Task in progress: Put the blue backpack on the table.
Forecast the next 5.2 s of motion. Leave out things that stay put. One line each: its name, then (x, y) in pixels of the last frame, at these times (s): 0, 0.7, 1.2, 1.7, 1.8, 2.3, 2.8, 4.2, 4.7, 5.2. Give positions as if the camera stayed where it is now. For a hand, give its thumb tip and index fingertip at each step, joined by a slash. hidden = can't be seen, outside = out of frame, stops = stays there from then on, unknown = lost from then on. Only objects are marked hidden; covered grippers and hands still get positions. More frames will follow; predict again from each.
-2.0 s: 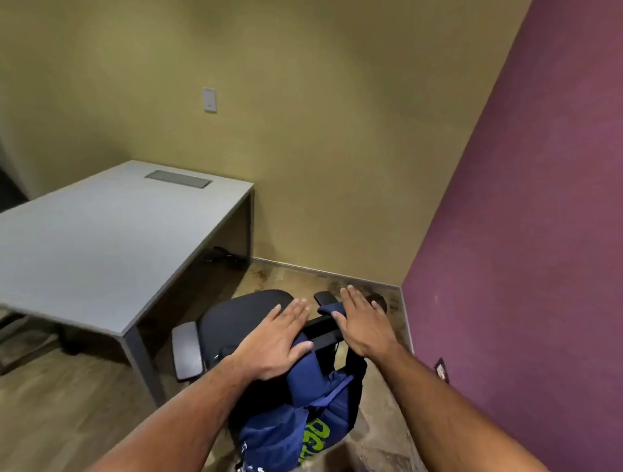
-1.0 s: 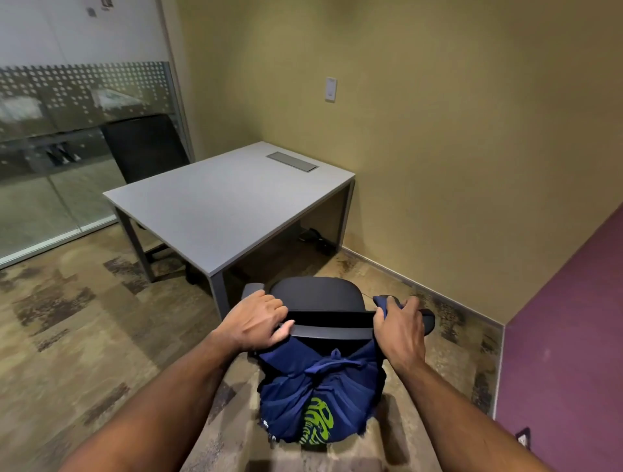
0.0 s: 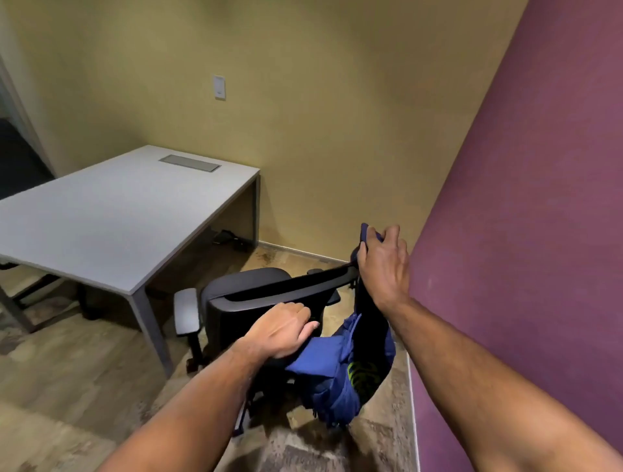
blue backpack with green lettering: (346, 370) (376, 404) (375, 408) (400, 352) (408, 340) (428, 283) (406, 241) (328, 172) (289, 144) (260, 121)
left hand: (317, 320)/(301, 324) (354, 342)/(356, 335) (385, 336)/(388, 336) (400, 289)/(403, 287) (404, 279)/(409, 276) (410, 235)/(412, 234) (391, 201)/(390, 203) (310, 146)/(308, 147) (265, 112)/(263, 111) (235, 83)/(235, 82)
right hand: (371, 247)/(376, 235) (433, 257)/(437, 263) (428, 391)/(427, 361) (446, 311)/(439, 311) (450, 299)/(444, 299) (458, 244)/(448, 244) (428, 205)/(422, 207) (330, 141)/(326, 143) (289, 107)/(287, 108) (261, 82)/(260, 83)

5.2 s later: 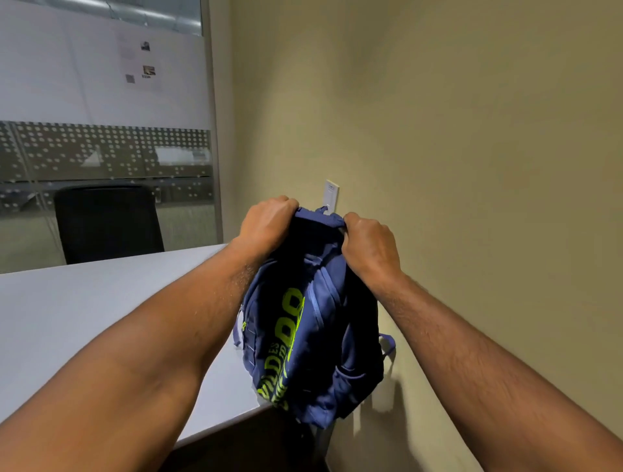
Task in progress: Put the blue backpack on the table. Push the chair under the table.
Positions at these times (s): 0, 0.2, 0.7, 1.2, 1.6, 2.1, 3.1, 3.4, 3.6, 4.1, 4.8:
blue backpack with green lettering: (311, 319) (303, 302) (296, 287) (305, 303) (303, 300) (304, 295) (296, 281) stops
left hand: (283, 215)/(290, 211) (286, 199)/(290, 197) (302, 200)/(303, 197) (310, 216)/(311, 202) (305, 224)/(305, 196) (298, 248)/(302, 219) (331, 397)/(314, 351) outside/(318, 413) outside outside unknown
right hand: (355, 227)/(354, 228) (341, 209)/(340, 211) (332, 211)/(332, 214) (341, 229)/(344, 228) (332, 237)/(346, 222) (333, 258)/(349, 240) (388, 412)/(403, 365) outside/(427, 440) outside outside unknown

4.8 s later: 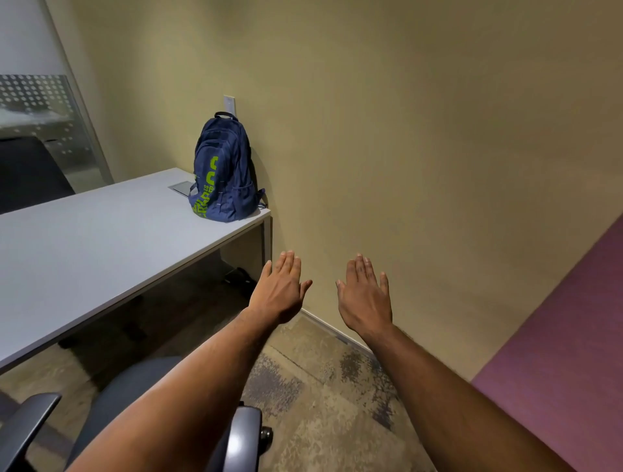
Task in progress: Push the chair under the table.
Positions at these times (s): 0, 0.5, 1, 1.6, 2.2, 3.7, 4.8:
black office chair with armrests: (136, 404) (136, 404) (136, 404) outside outside (141, 382) (194, 281)
left hand: (310, 278)/(296, 254) (268, 325)/(257, 290) (84, 433)/(94, 374) outside outside (116, 354)/(107, 341) (165, 261)/(152, 261)
right hand: (341, 279)/(354, 258) (307, 323)/(327, 294) (130, 436)/(176, 387) outside outside (179, 334)/(192, 315) (203, 243)/(201, 239)

